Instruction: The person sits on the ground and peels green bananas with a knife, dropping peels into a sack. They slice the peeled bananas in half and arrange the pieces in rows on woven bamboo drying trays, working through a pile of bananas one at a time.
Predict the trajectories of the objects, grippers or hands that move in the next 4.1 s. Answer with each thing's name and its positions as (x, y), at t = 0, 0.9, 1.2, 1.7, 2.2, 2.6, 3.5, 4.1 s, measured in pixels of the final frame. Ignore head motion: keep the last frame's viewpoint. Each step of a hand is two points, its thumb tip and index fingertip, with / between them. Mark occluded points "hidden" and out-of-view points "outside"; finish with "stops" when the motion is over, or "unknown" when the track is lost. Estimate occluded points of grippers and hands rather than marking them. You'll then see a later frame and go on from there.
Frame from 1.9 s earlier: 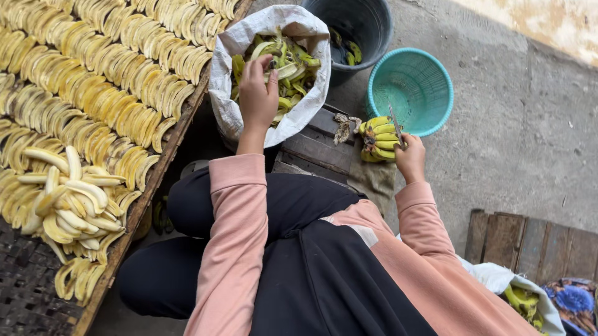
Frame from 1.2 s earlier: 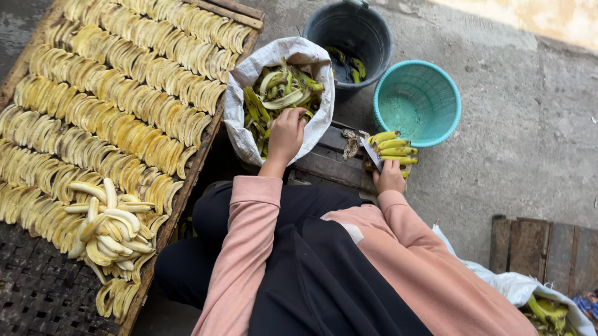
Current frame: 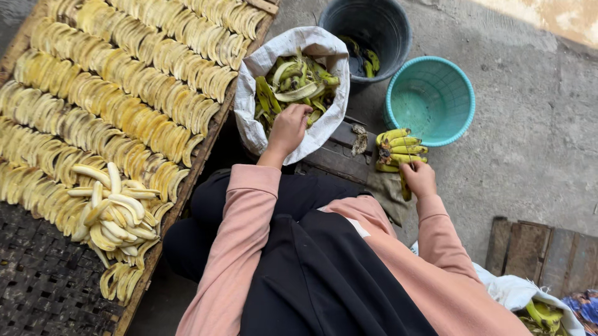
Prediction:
kitchen knife: hidden (287, 79) (286, 78) (296, 84) (299, 77) (266, 72) (305, 76) (243, 131)
banana: (406, 184) (291, 85) (288, 84) (273, 84) (241, 86) (258, 89) (256, 99) (246, 108)
left hand: (307, 118)/(309, 111) (291, 89)/(280, 75) (285, 85)/(282, 71) (274, 88)/(268, 74) (229, 86)/(231, 74) (252, 84)/(254, 79) (230, 79)/(250, 77) (224, 91)/(235, 86)
right hand: (401, 161)/(406, 163) (297, 93)/(298, 62) (298, 93)/(298, 68) (300, 65)/(288, 82) (288, 85)/(300, 65) (258, 81)/(257, 76) (298, 77)/(300, 60) (259, 138)/(244, 118)

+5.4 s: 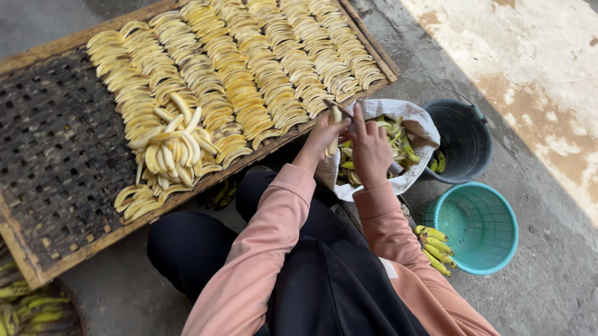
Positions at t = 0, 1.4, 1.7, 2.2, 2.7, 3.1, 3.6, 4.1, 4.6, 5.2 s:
kitchen knife: (346, 113) (450, 287) (419, 270) (441, 240) (445, 195) (385, 134) (385, 131) (385, 158) (374, 120) (380, 118)
banana: hidden (415, 266) (401, 257) (425, 235) (415, 197) (377, 140) (374, 132) (332, 103) (358, 121) (358, 128)
left hand: (348, 114)/(349, 111) (365, 163)/(376, 157) (363, 155)/(370, 151) (366, 156)/(373, 154) (390, 200)/(406, 162) (377, 144)/(379, 124) (372, 139)/(380, 128) (321, 100)/(322, 85) (354, 123)/(357, 119) (351, 122)/(357, 122)
right hand: (349, 135)/(359, 106) (450, 267)/(457, 284) (421, 241)/(441, 264) (425, 236)/(452, 245) (414, 193)/(424, 195) (385, 154)/(402, 128) (386, 140)/(387, 131) (395, 146)/(379, 149) (370, 124)/(371, 121) (372, 126)/(369, 127)

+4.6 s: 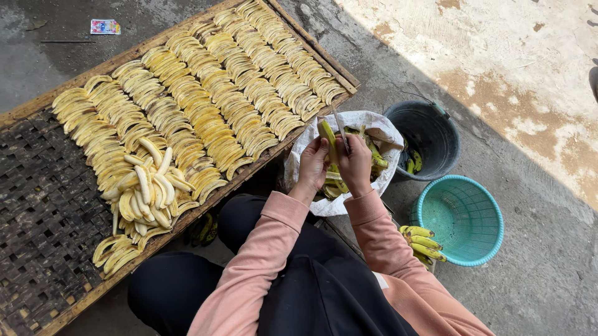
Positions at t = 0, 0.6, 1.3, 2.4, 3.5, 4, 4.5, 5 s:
kitchen knife: (342, 135) (347, 132) (351, 135) (323, 171) (310, 183) (367, 161) (419, 141) (453, 234)
banana: (329, 138) (330, 144) (333, 148) (303, 154) (306, 157) (308, 150) (159, 148) (183, 161)
left hand: (325, 140)/(328, 136) (323, 140)/(329, 138) (329, 144)/(340, 151) (289, 134)/(300, 133) (298, 139)/(303, 139) (301, 129)/(317, 129) (184, 140)/(159, 136) (304, 119)/(296, 102)
right hand: (339, 139)/(340, 136) (341, 141)/(340, 143) (344, 146)/(345, 146) (326, 178)/(320, 158) (313, 172)/(309, 153) (316, 156)/(316, 133) (417, 157)/(435, 141) (437, 244)/(451, 240)

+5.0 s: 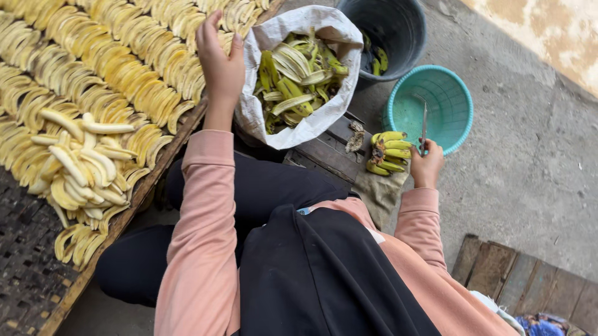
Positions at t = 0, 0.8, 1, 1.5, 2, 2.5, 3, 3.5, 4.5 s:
kitchen knife: (424, 129) (412, 140) (383, 140) (346, 79) (279, 48) (282, 45) (299, 60) (298, 60) (316, 41)
banana: (397, 153) (392, 141) (391, 137) (326, 87) (283, 56) (279, 55) (282, 54) (258, 55) (286, 53)
left hand: (236, 33)/(219, 11) (280, 67)/(275, 51) (282, 67)/(278, 51) (335, 109)/(336, 68) (278, 64)/(277, 46) (274, 63)/(276, 46) (277, 65)/(283, 50) (257, 53)/(255, 37) (289, 61)/(283, 48)
right hand: (409, 143)/(423, 135) (381, 138)/(418, 135) (382, 140)/(400, 131) (325, 95)/(332, 76) (294, 70)/(298, 39) (289, 58)/(289, 48) (308, 42)/(292, 67) (286, 68)/(296, 46) (297, 49)/(296, 51)

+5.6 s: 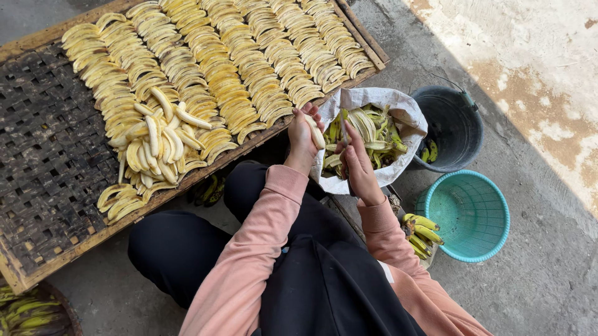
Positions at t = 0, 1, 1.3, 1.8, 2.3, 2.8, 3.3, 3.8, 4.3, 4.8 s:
kitchen knife: (345, 137) (318, 152) (319, 138) (322, 114) (462, 166) (443, 267) (434, 242) (436, 223) (442, 217) (379, 134)
banana: (314, 132) (314, 135) (319, 133) (315, 120) (192, 117) (202, 116) stops
banana: hidden hidden hidden hidden hidden (424, 235) (425, 232) (418, 217) (422, 209) (367, 132)
left hand: (293, 106)/(310, 101) (303, 111)/(311, 107) (314, 113)/(320, 110) (325, 100)/(328, 99) (198, 84)/(195, 111) (315, 93)/(310, 85) (309, 100)/(301, 90) (335, 114)/(331, 100) (384, 190)/(394, 162) (366, 139)/(366, 121)
right hand: (348, 148)/(348, 124) (323, 157)/(321, 137) (326, 146)/(323, 128) (326, 126)/(333, 98) (455, 177)/(486, 165) (434, 241)/(447, 248) (412, 219)/(441, 231) (406, 211)/(437, 214) (412, 210)/(433, 207) (377, 146)/(393, 122)

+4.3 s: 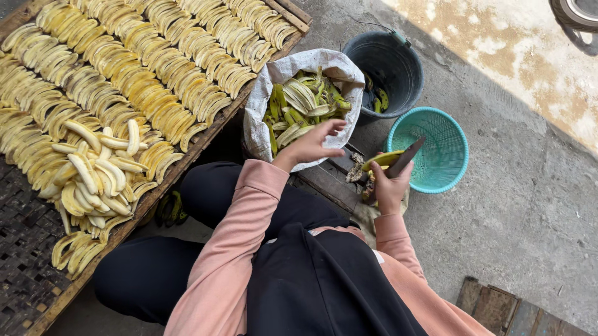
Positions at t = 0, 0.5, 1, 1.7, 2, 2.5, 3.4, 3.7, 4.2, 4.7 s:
kitchen knife: (403, 161) (316, 100) (298, 92) (321, 99) (294, 97) (313, 81) (321, 77) (288, 113) (258, 129) (274, 141)
banana: (383, 160) (307, 101) (296, 93) (269, 90) (276, 86) (292, 86) (270, 92) (256, 106) (254, 111) (265, 112)
left hand: (343, 152)/(345, 123) (309, 108)/(303, 91) (293, 102)/(295, 90) (268, 89)/(263, 74) (273, 95)/(278, 88) (296, 96)/(293, 84) (255, 85)/(259, 76) (231, 90)/(241, 85) (226, 94)/(239, 86) (247, 92)/(252, 85)
right hand: (374, 163)/(392, 154) (318, 113)/(326, 84) (300, 99)/(301, 89) (304, 106)/(314, 89) (287, 92)/(293, 89) (300, 89)/(300, 90) (303, 93)/(308, 73) (290, 124)/(288, 97) (273, 140)/(262, 117) (270, 121)/(261, 102)

